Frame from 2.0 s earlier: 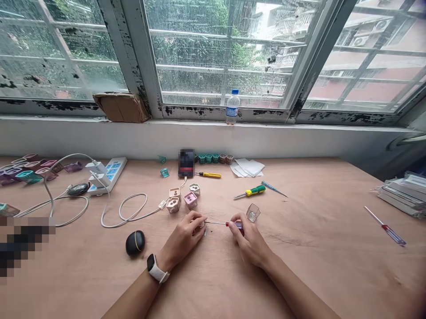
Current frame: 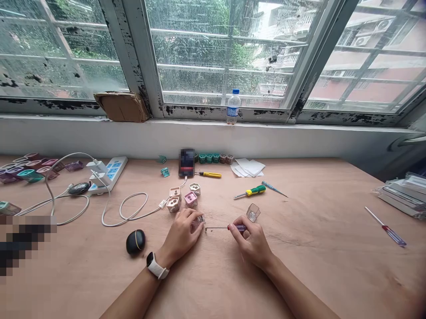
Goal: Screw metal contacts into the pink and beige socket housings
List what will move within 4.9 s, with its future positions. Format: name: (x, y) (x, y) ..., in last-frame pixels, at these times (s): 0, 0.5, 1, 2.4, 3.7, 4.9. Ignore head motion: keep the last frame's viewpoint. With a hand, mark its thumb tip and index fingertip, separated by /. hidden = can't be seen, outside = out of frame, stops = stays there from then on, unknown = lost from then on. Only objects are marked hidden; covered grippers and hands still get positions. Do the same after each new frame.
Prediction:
clear plastic socket insert: (201, 219) (207, 223) stops
left hand: (202, 222)/(205, 216) (204, 228)/(210, 219) (204, 231)/(211, 219) (204, 228)/(209, 222) (205, 227)/(210, 223) (205, 227)/(207, 227)

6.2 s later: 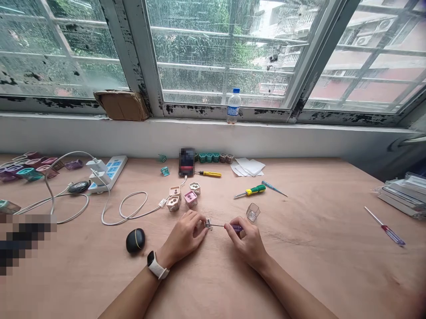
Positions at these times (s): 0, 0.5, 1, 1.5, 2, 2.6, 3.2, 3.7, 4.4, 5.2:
left hand: (206, 227)/(206, 226) (206, 228)/(207, 227) (205, 226)/(206, 225) (208, 229)/(210, 224) (208, 227)/(210, 227) (208, 227)/(210, 228) (208, 227)/(211, 227) (208, 230)/(210, 218) stops
right hand: (227, 225)/(229, 231) (227, 226)/(229, 232) (232, 224)/(235, 234) (233, 221)/(234, 230) (234, 220)/(234, 230) (232, 222)/(234, 231) (231, 223)/(233, 231) (233, 222)/(233, 229) (232, 222)/(233, 230) (229, 225)/(232, 232)

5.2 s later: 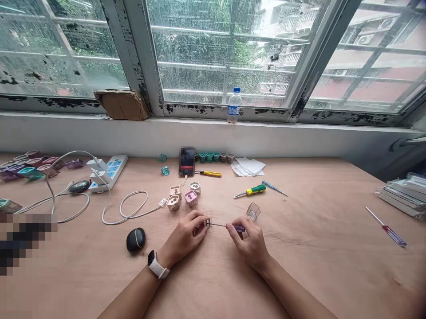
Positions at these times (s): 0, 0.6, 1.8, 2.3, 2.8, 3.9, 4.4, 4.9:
purple-handled screwdriver with red collar: (231, 227) (230, 226) (231, 225) (230, 223) (229, 225) (230, 221) (228, 225) (217, 216)
left hand: (206, 226)/(212, 219) (205, 224)/(211, 217) (205, 224)/(211, 216) (205, 224)/(211, 216) (204, 223)/(211, 215) (209, 231)/(211, 224) (202, 224)/(204, 215) (202, 222)/(205, 220)
right hand: (229, 225)/(232, 232) (229, 224)/(231, 229) (231, 221)/(232, 229) (230, 223)/(231, 226) (228, 224)/(233, 232) (231, 221)/(235, 227) (229, 225)/(229, 223) (217, 241)/(208, 236)

